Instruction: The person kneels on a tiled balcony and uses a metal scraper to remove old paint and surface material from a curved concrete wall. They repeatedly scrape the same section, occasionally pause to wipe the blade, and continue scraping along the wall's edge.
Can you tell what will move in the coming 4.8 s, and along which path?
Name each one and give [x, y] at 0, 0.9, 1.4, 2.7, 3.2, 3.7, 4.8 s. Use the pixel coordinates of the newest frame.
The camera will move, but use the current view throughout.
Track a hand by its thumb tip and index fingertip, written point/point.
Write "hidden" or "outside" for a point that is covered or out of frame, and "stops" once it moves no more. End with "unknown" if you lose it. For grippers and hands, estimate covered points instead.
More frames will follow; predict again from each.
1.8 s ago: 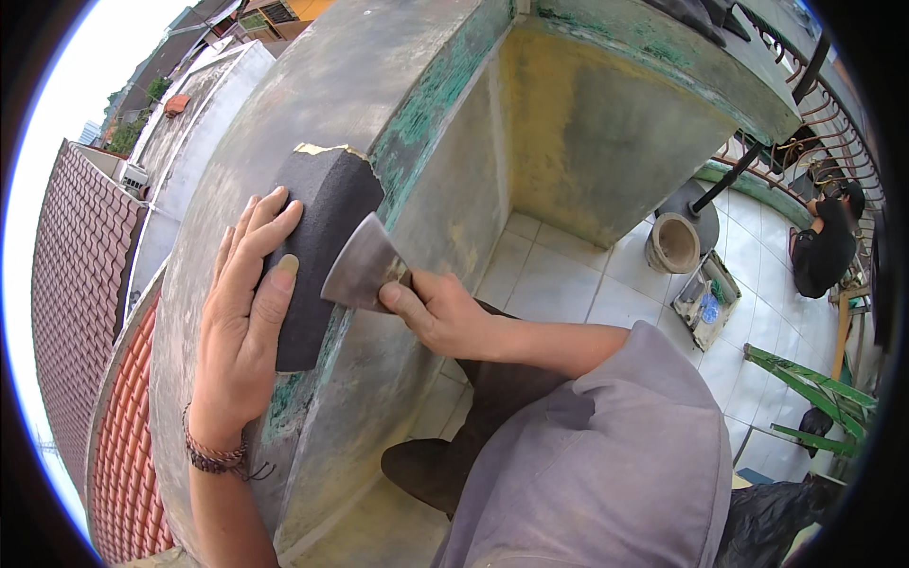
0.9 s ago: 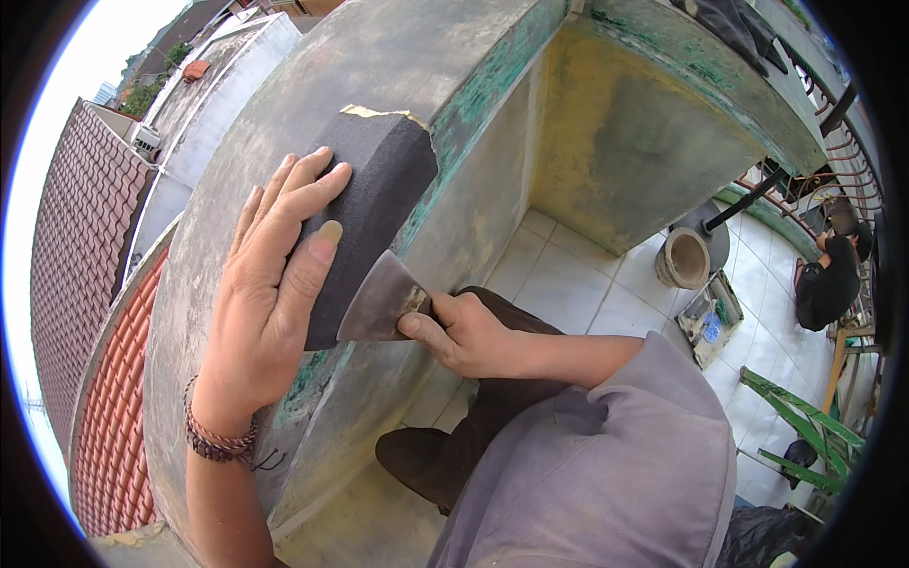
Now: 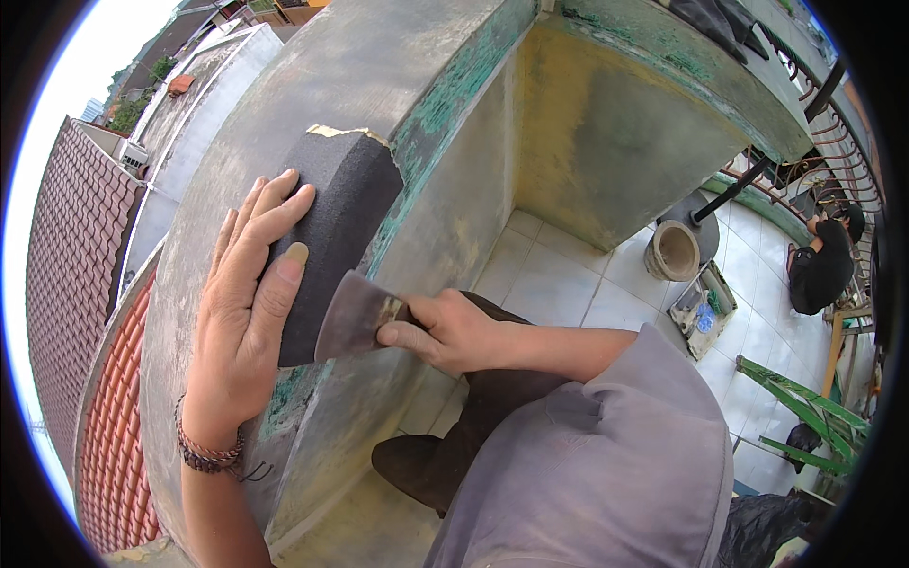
metal paint scraper: [364, 318] [404, 243] [398, 244] [409, 219] [390, 264] [392, 312] [439, 255]
torn dark sandpaper sheet: [341, 220] [336, 213] [337, 210] [336, 214] [335, 194] [329, 204] [345, 188]
left hand: [303, 253]/[307, 198] [332, 274]/[318, 194] [309, 257]/[312, 193] [311, 263]/[310, 194] [310, 265]/[313, 195] [319, 252]/[316, 190] [333, 251]/[333, 204]
right hand: [390, 309]/[408, 313] [413, 271]/[402, 268] [388, 303]/[390, 277] [398, 277]/[394, 224] [386, 293]/[379, 242] [392, 296]/[382, 253] [429, 259]/[418, 202]

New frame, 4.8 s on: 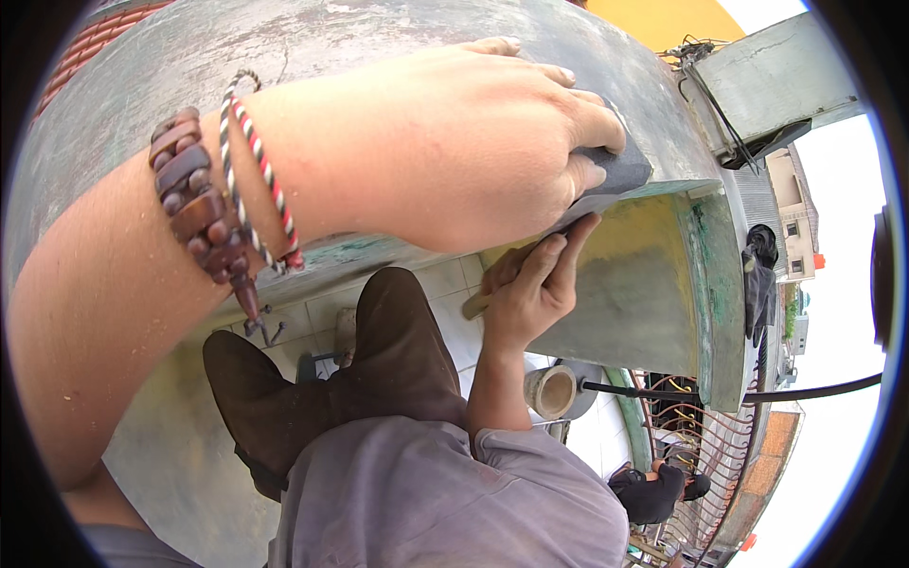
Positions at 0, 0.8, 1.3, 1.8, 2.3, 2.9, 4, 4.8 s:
metal paint scraper: [528, 256] [484, 248] [491, 248] [397, 331] [545, 300] [827, 279] hidden [808, 126]
torn dark sandpaper sheet: [619, 170] [619, 168] [614, 161] [577, 184] [601, 219] [791, 233] [757, 141] [765, 140]
left hand: [541, 181]/[573, 154] [539, 187]/[571, 160] [546, 173]/[572, 147] [517, 250]/[571, 123] [483, 281]/[604, 219] [562, 301]/[642, 235] [365, 88]/[295, 7] [351, 86]/[299, 12]
right hand: [518, 250]/[558, 208] [508, 255]/[540, 216] [511, 243]/[550, 202] [382, 362]/[419, 307] [530, 314]/[486, 295] [811, 245]/[802, 243] [791, 118]/[790, 121] [794, 127]/[790, 131]

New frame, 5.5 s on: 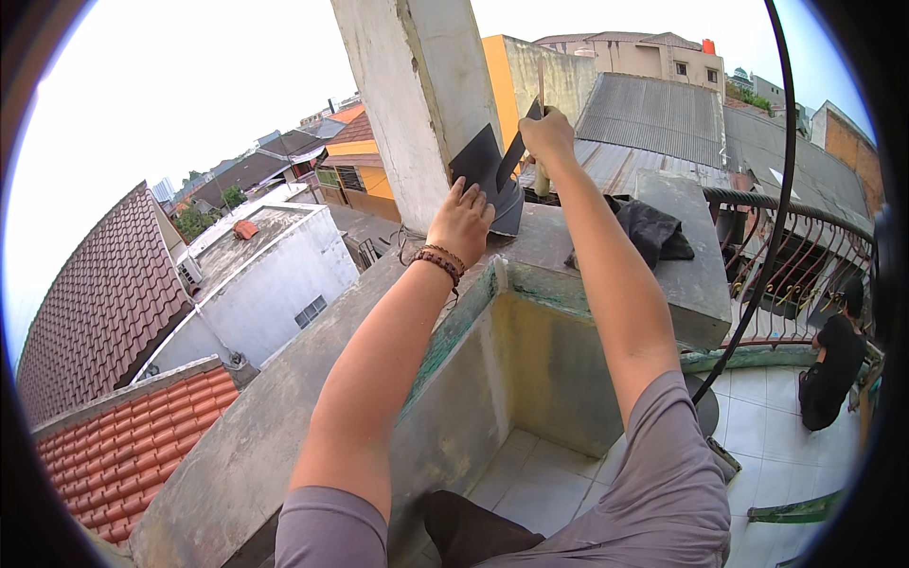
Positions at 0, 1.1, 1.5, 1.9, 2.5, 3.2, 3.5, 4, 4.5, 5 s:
metal paint scraper: [541, 99] [508, 110] [498, 113] [486, 118] [507, 164] [539, 406] [510, 519] [471, 554] [449, 552] [343, 519]
torn dark sandpaper sheet: [517, 146] [501, 177] hidden hidden hidden hidden hidden hidden hidden hidden
black sandpaper sheet with straight edges: [481, 168] [476, 146] [476, 152] [472, 162] [482, 157] [490, 189] stops
left hand: [480, 227]/[482, 203] [458, 191]/[464, 170] [459, 194]/[462, 175] [463, 197]/[466, 181] [459, 212]/[470, 181] [347, 369]/[327, 330] [289, 518]/[249, 498] [264, 517]/[247, 505] [298, 548]/[274, 543] [354, 543]/[368, 525]
right hand: [524, 123]/[531, 122] [494, 147]/[506, 144] [499, 146]/[514, 133] [486, 151]/[505, 139] [487, 177]/[505, 176] [523, 430]/[524, 428] [513, 539]/[521, 524] [486, 567]/[483, 544] [464, 567]/[467, 567] [384, 551]/[374, 552]

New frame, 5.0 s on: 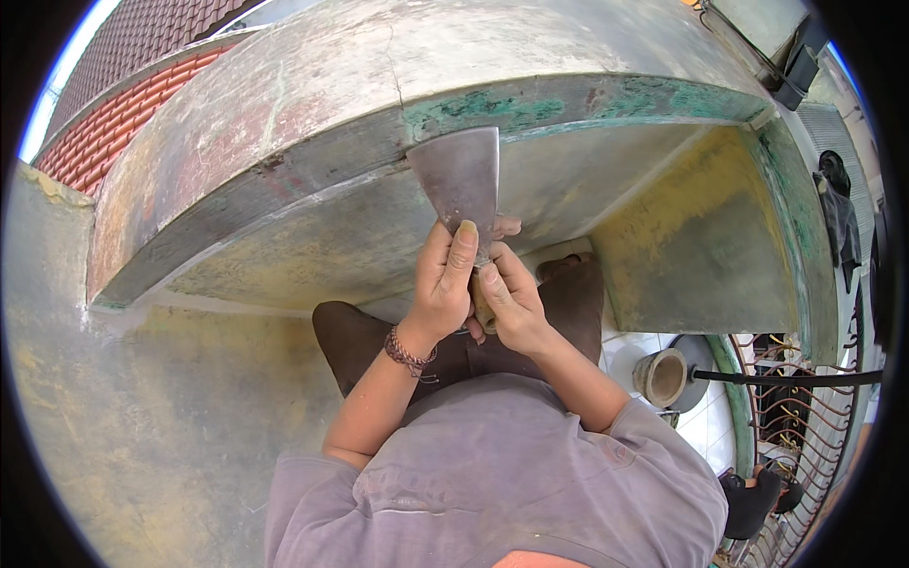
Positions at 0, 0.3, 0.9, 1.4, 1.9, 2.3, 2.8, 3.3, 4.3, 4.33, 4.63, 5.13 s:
metal paint scraper: [463, 192] [471, 191] [489, 198] [482, 189] [480, 186] [482, 166] [480, 172] [478, 181] [479, 176] [479, 182] [478, 178] [479, 175]
left hand: [466, 234]/[486, 219] [467, 224]/[489, 221] [480, 229]/[497, 230] [481, 219]/[496, 223] [479, 213]/[493, 219] stops
right hand: [490, 269]/[460, 262] [482, 265]/[460, 256] [488, 271]/[467, 253] [492, 257]/[466, 241] [485, 257]/[464, 241] [487, 251]/[460, 236] [483, 256]/[465, 236] stops

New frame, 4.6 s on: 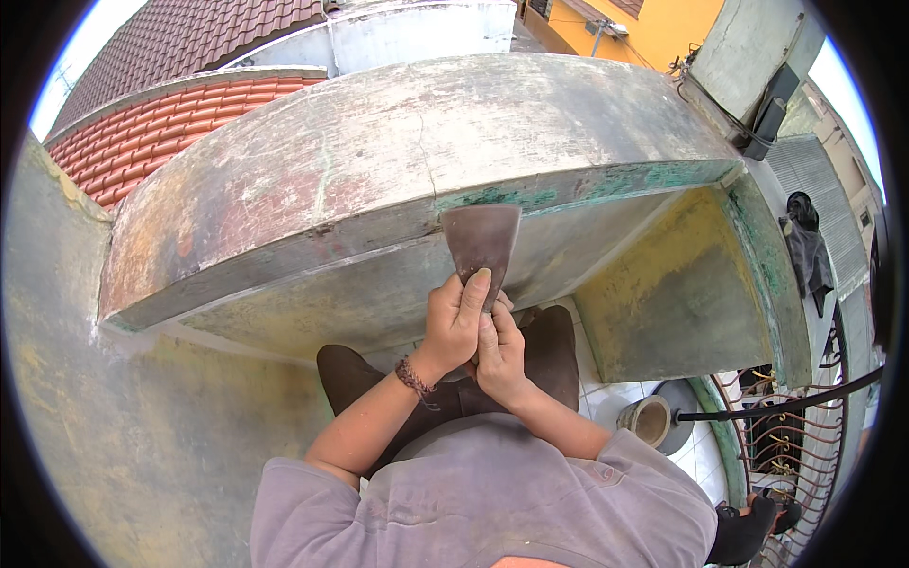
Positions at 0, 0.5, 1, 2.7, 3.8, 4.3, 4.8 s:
metal paint scraper: [481, 248] [483, 246] [484, 233] [483, 251] [478, 260] [492, 253] [504, 246]
left hand: [481, 275]/[495, 290] [481, 275]/[495, 287] [484, 264]/[501, 276] [482, 278]/[497, 295] [480, 285]/[494, 298] [495, 271]/[527, 279] [503, 247]/[556, 251]
right hand: [479, 317]/[470, 296] [478, 317]/[470, 297] [487, 309]/[471, 289] [482, 322]/[468, 311] [484, 324]/[472, 314] [528, 320]/[521, 291] [588, 289]/[572, 250]

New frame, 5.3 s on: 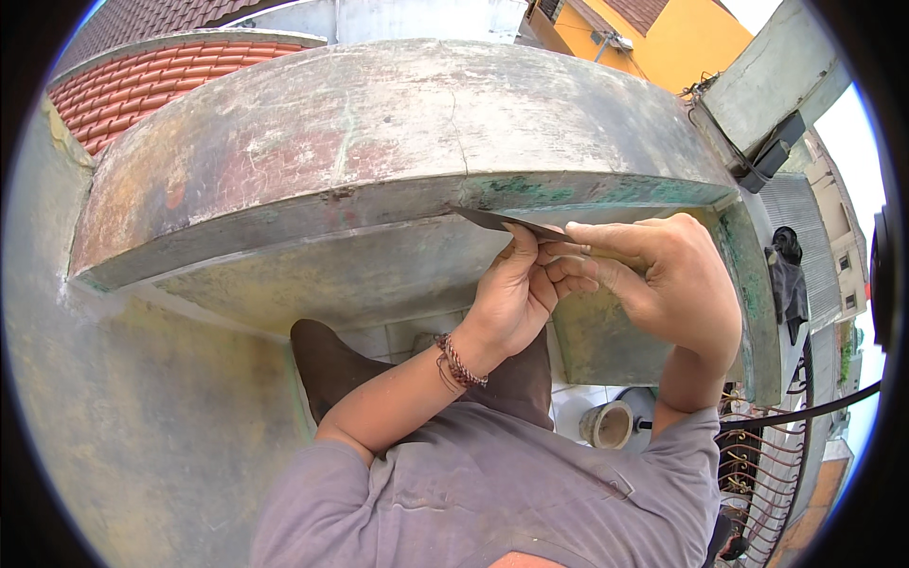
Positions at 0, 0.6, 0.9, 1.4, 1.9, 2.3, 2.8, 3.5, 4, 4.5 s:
metal paint scraper: [514, 226] [503, 236] [505, 232] [507, 234] [505, 238] [509, 243] [515, 247] [495, 249] [503, 251] [495, 249]
left hand: [509, 225]/[568, 231] [506, 229]/[560, 232] [503, 231]/[563, 237] [500, 231]/[559, 240] [498, 233]/[561, 252] [498, 235]/[559, 260] [503, 240]/[562, 266] [488, 240]/[545, 265] [498, 248]/[538, 275] [491, 251]/[528, 271]
right hand: [604, 272]/[584, 234] [590, 268]/[569, 236] [598, 276]/[577, 237] [596, 281]/[575, 243] [588, 287]/[572, 246] [586, 290]/[569, 253] [590, 296]/[576, 258] [567, 289]/[557, 254] [567, 285]/[558, 263] [558, 275]/[548, 257]

